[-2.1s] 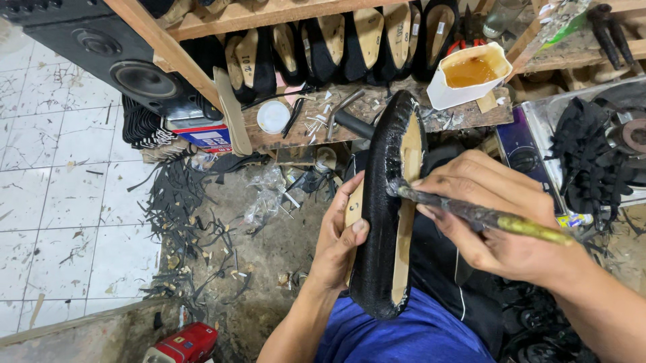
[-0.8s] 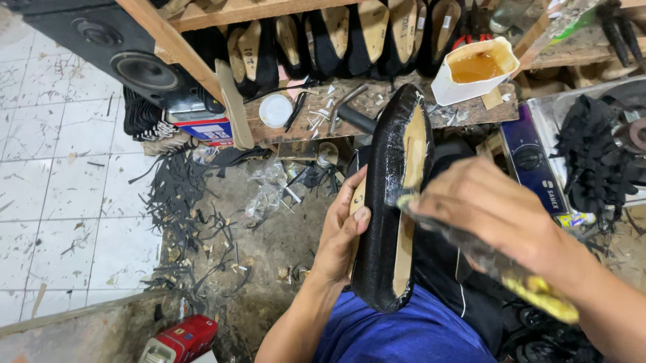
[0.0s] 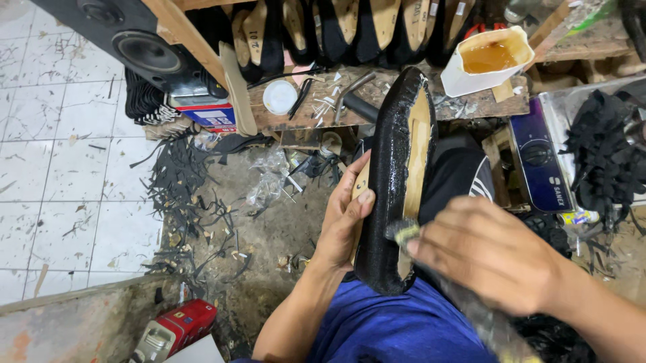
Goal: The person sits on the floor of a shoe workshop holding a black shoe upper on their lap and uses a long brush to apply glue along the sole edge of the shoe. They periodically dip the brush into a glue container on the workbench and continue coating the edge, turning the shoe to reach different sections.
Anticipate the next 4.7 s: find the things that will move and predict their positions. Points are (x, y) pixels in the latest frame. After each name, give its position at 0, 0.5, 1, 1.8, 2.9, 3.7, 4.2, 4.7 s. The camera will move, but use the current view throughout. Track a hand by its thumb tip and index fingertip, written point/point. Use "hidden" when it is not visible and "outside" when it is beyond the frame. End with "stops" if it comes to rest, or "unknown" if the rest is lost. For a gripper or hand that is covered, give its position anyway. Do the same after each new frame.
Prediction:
long glue brush with yellow-tipped handle: (466, 300) (501, 251) (581, 59) (526, 51) (529, 121) (515, 162) (501, 183) (496, 237)
black shoe upper on wooden last: (396, 183) (395, 185) (380, 166) (375, 161) (399, 168) (393, 162) (389, 160) (386, 157)
left hand: (374, 194)/(375, 152) (372, 199)/(376, 154) (364, 187)/(357, 150) (353, 176)/(353, 146) (383, 198)/(369, 140) (377, 190)/(359, 138) (375, 187)/(355, 137) (367, 183)/(351, 138)
right hand: (423, 262)/(424, 240) (438, 255)/(423, 237) (520, 86)/(519, 77) (503, 71)/(514, 64) (456, 134)/(459, 119) (447, 173)/(447, 155) (435, 192)/(428, 172) (438, 228)/(426, 209)

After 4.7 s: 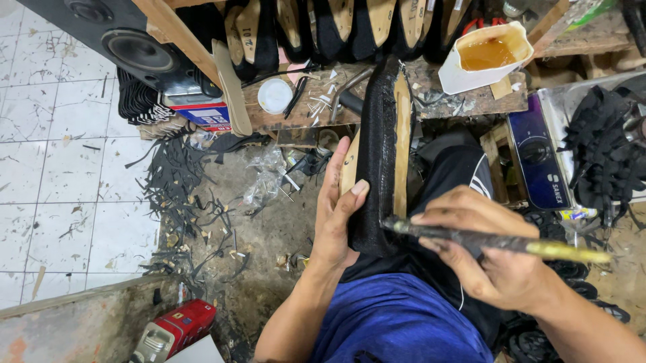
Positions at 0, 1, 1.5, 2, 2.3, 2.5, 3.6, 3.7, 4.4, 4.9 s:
long glue brush with yellow-tipped handle: (495, 241) (515, 173) (522, 175) (492, 213) (609, 98) (514, 90) (490, 93) (551, 63) (528, 39) (523, 148)
black shoe upper on wooden last: (383, 158) (392, 164) (396, 172) (396, 175) (400, 181) (401, 191) (366, 165) (355, 164) (371, 149) (402, 145)
left hand: (364, 185)/(348, 138) (375, 200)/(357, 139) (375, 208)/(366, 142) (365, 208)/(368, 148) (338, 211)/(378, 157) (336, 217)/(378, 165) (340, 181)/(334, 149) (329, 182)/(321, 149) (371, 177)/(351, 145) (399, 177)/(388, 149)
right hand: (436, 231)/(424, 213) (445, 212)/(441, 197) (451, 168)/(452, 152) (434, 200)/(436, 183) (549, 111)/(560, 66) (540, 109)/(499, 73) (476, 103)/(471, 88) (500, 70)/(507, 55) (504, 56)/(520, 56) (460, 155)/(468, 134)

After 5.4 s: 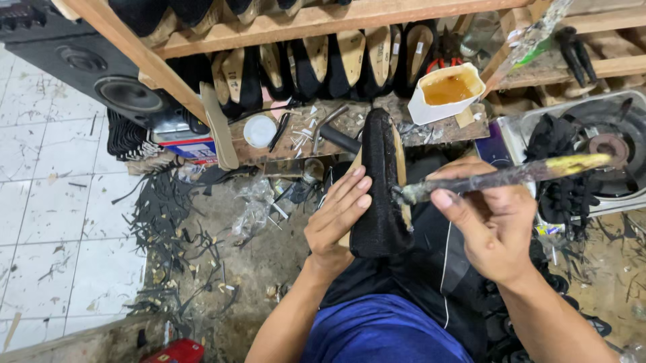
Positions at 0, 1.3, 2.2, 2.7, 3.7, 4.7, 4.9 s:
long glue brush with yellow-tipped handle: (502, 177) (520, 187) (517, 193) (512, 228) (511, 242) (484, 73) (463, 75)
black shoe upper on wooden last: (382, 186) (383, 196) (384, 197) (386, 203) (384, 220) (353, 230) (344, 224)
left hand: (380, 217)/(369, 195) (386, 225)/(372, 198) (385, 224)/(373, 197) (382, 226)/(371, 195) (382, 236)/(378, 195) (310, 195)/(345, 179) (313, 186)/(356, 181)
right hand: (442, 197)/(441, 181) (444, 210)/(445, 193) (439, 208)/(441, 190) (440, 230)/(441, 214) (439, 231)/(440, 214) (463, 85)/(471, 79) (445, 89)/(460, 85)

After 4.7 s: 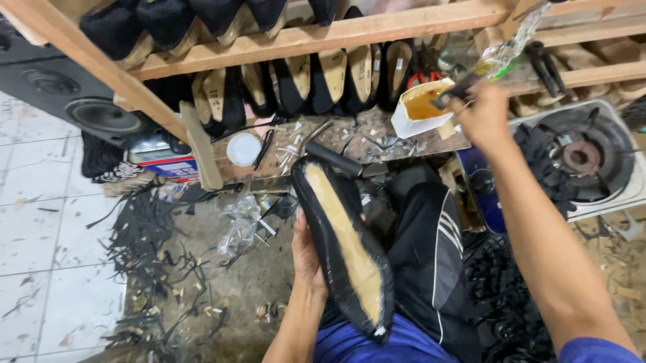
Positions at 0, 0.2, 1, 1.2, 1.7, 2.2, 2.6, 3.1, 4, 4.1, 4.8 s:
long glue brush with yellow-tipped handle: (462, 87) (442, 89) (467, 194) (442, 217) (476, 200) (455, 242) (488, 214) (460, 254) (429, 269) (441, 259) (428, 277)
black shoe upper on wooden last: (343, 248) (334, 242) (360, 236) (359, 237) (358, 241) (358, 244) (361, 248) (362, 247) (357, 247) (359, 249) (357, 243)
left hand: (298, 214)/(332, 196) (301, 204)/(344, 197) (333, 211)/(331, 175) (336, 213)/(327, 176) (334, 223)/(325, 181) (333, 221)/(321, 183) (334, 226)/(328, 186) (336, 225)/(324, 184) (329, 219)/(324, 184) (328, 220)/(326, 185) (321, 210)/(324, 179)
right hand: (443, 99)/(450, 93) (426, 103)/(439, 98) (410, 186)/(419, 169) (398, 188)/(406, 170) (410, 190)/(418, 176) (395, 211)/(400, 197) (412, 197)/(422, 181) (398, 219)/(402, 204) (389, 242)/(386, 213) (393, 225)/(390, 204) (391, 241)/(382, 225)

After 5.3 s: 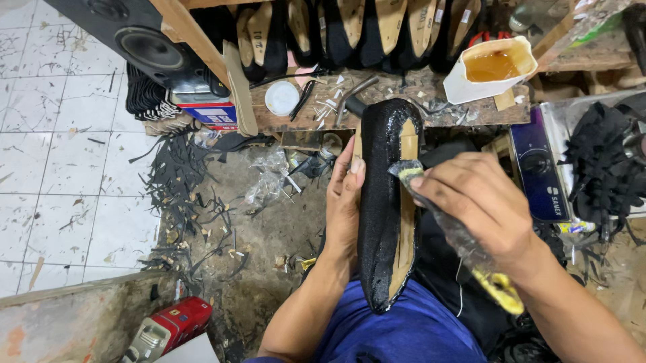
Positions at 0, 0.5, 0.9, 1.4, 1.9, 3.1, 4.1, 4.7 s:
long glue brush with yellow-tipped handle: (457, 236) (456, 266) (453, 269) (514, 179) (536, 151) (401, 256) (565, 111) (591, 133)
black shoe upper on wooden last: (389, 204) (385, 199) (384, 198) (392, 199) (393, 200) (363, 164) (378, 168) (504, 147)
left hand: (359, 167)/(362, 137) (355, 158)/(359, 133) (355, 159)/(357, 134) (366, 170)/(363, 133) (366, 174)/(361, 137) (330, 133)/(359, 130) (348, 131)/(383, 127) (439, 200)/(441, 162)
right hand: (419, 201)/(424, 182) (417, 226)/(419, 205) (421, 239)/(417, 216) (436, 186)/(441, 171) (446, 156)/(458, 143) (384, 230)/(377, 211) (531, 93)/(560, 68) (549, 109)/(607, 80)

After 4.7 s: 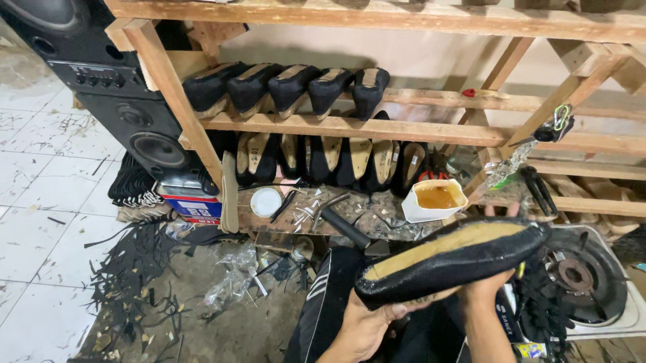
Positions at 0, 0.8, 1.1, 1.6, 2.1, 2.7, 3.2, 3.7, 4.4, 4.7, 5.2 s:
long glue brush with yellow-tipped handle: (519, 257) (491, 258) (494, 259) (504, 261) (482, 257) (474, 329) (454, 306) (410, 288) (434, 300) (434, 286) (445, 284)
black shoe upper on wooden last: (451, 262) (405, 92) (402, 93) (407, 92) stops
black shoe upper on wooden last: (325, 158) (325, 158) (325, 158) (325, 158) (325, 158) (325, 158) (325, 158) (321, 159) (313, 180) (323, 241) (353, 246)
left hand: (403, 307)/(402, 272) (407, 112)/(386, 107) (407, 111)/(387, 112) (393, 233)/(377, 205) (354, 329)/(351, 295) (367, 335)/(370, 306) (364, 324)/(365, 298) (326, 180)/(315, 154) (299, 191)/(301, 185) (281, 256)/(292, 255) (325, 257)/(359, 214)
right hand: (484, 235)/(520, 217) (467, 254)/(513, 243) (468, 258)/(514, 245) (481, 260)/(526, 248) (461, 254)/(504, 244) (448, 325)/(500, 319) (434, 308)/(477, 294) (401, 294)/(428, 268) (424, 307)/(454, 283) (409, 288)/(447, 261) (377, 306)/(461, 254)

